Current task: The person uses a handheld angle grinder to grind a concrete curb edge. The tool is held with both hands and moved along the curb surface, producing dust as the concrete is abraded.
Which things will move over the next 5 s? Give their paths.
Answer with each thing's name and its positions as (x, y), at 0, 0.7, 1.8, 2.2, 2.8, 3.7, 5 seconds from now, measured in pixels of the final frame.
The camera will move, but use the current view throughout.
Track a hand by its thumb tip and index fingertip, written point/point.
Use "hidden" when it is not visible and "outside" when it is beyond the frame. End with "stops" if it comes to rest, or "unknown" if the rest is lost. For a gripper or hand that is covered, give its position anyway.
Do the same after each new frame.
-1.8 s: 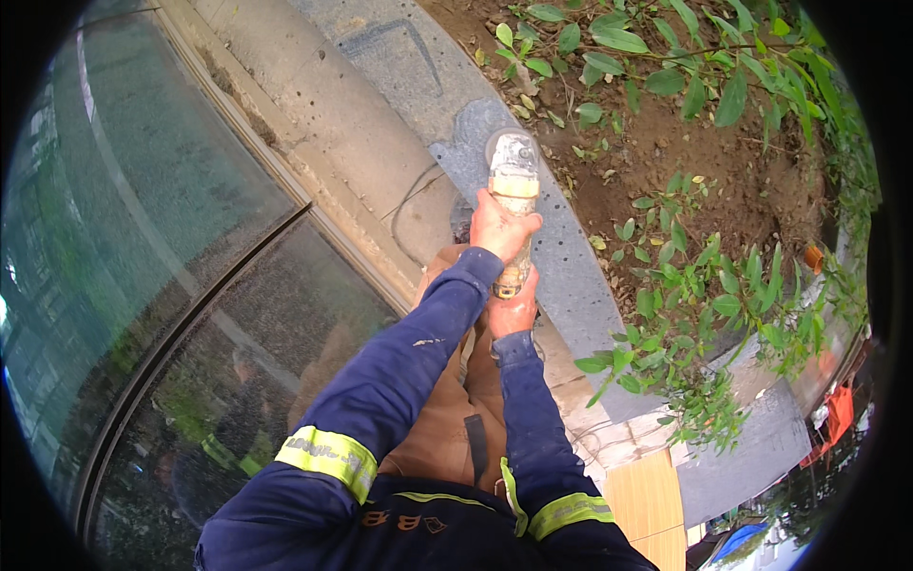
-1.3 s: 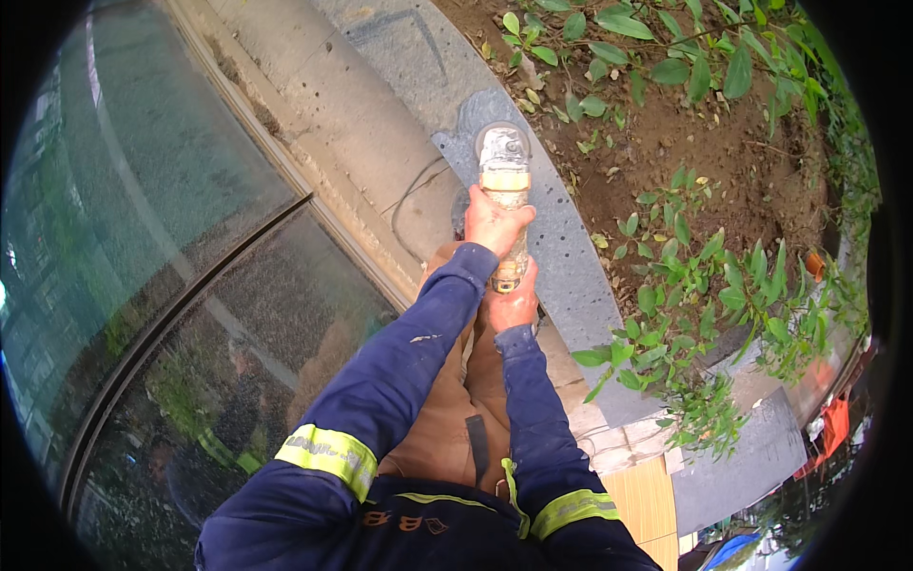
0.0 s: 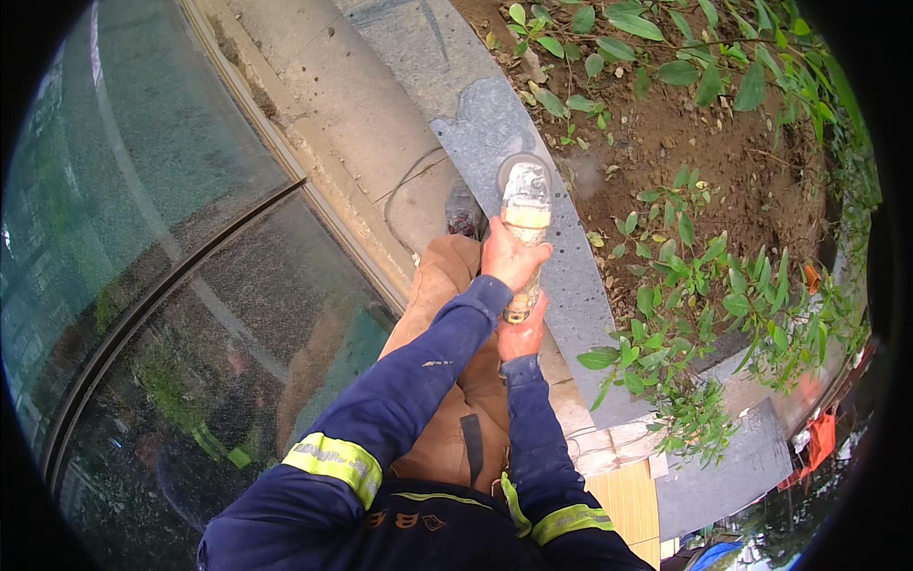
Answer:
dusty white and yellow angle grinder: (525, 230) (511, 213) (504, 224) (527, 232) (530, 243) (523, 208) (510, 202)
left hand: (545, 244)/(510, 222) (536, 227)/(500, 205) (529, 239)/(493, 219) (547, 248)/(512, 224) (549, 261)/(516, 237) (545, 224)/(507, 206) (536, 212)/(499, 199)
right hand: (498, 310)/(537, 283) (495, 299)/(532, 269) (487, 307)/(524, 279) (492, 306)/(535, 284) (491, 316)/(535, 296) (509, 294)/(546, 263) (513, 287)/(547, 253)

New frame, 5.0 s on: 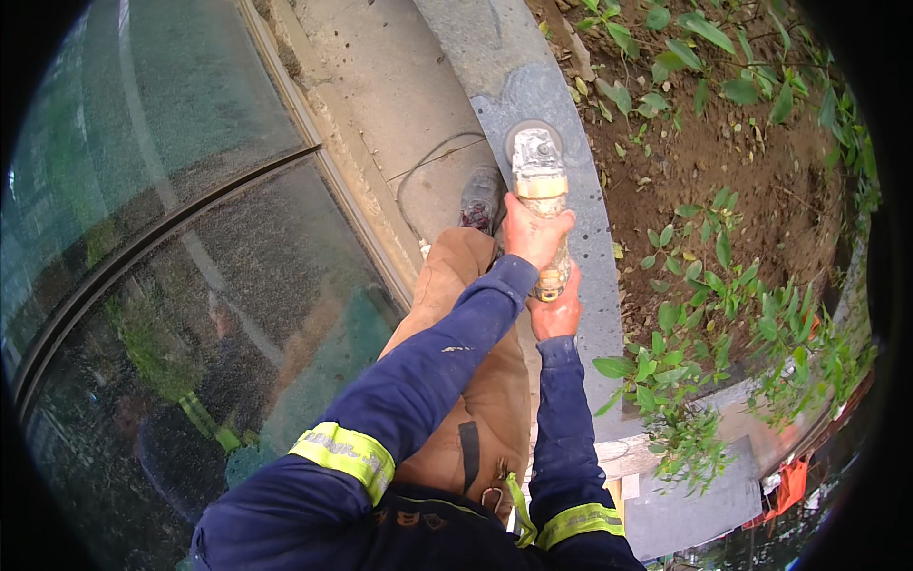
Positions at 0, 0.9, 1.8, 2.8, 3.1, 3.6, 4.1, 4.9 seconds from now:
dusty white and yellow angle grinder: (542, 198) (521, 186) (533, 182) (532, 181) (547, 186) (538, 178) (541, 175) (536, 158)
left hand: (569, 212)/(530, 193) (553, 196)/(513, 182) (558, 196)/(520, 181) (557, 192)/(518, 179) (569, 199)/(529, 184) (564, 190)/(523, 177) (567, 185)/(526, 172) (566, 170)/(522, 158)
right hand: (531, 288)/(571, 257) (528, 280)/(559, 243) (532, 280)/(565, 243) (529, 276)/(564, 242) (537, 280)/(574, 246) (534, 272)/(570, 238) (538, 271)/(572, 234) (540, 260)/(573, 222)

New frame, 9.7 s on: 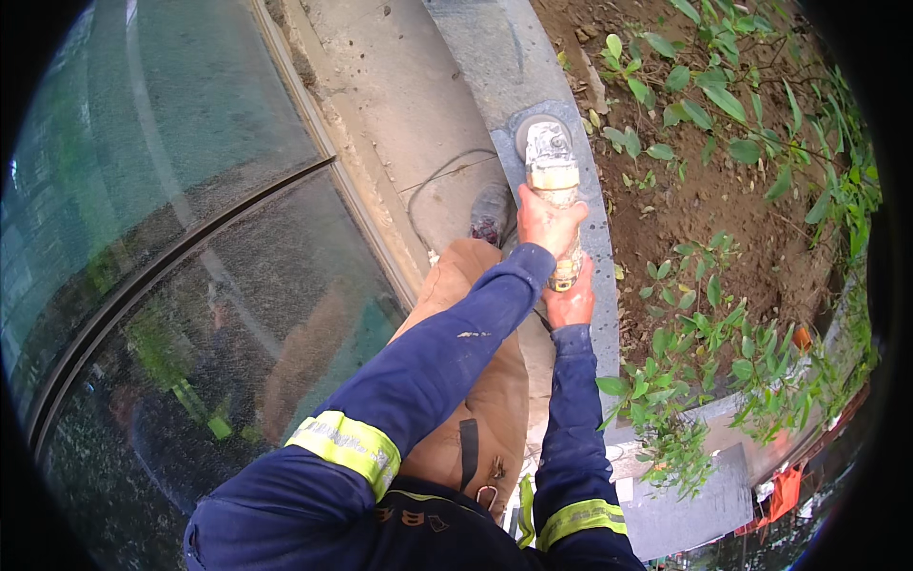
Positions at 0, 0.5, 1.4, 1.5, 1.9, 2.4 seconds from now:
dusty white and yellow angle grinder: (553, 190) (552, 189) (578, 181) (570, 177) (572, 195) (560, 200)

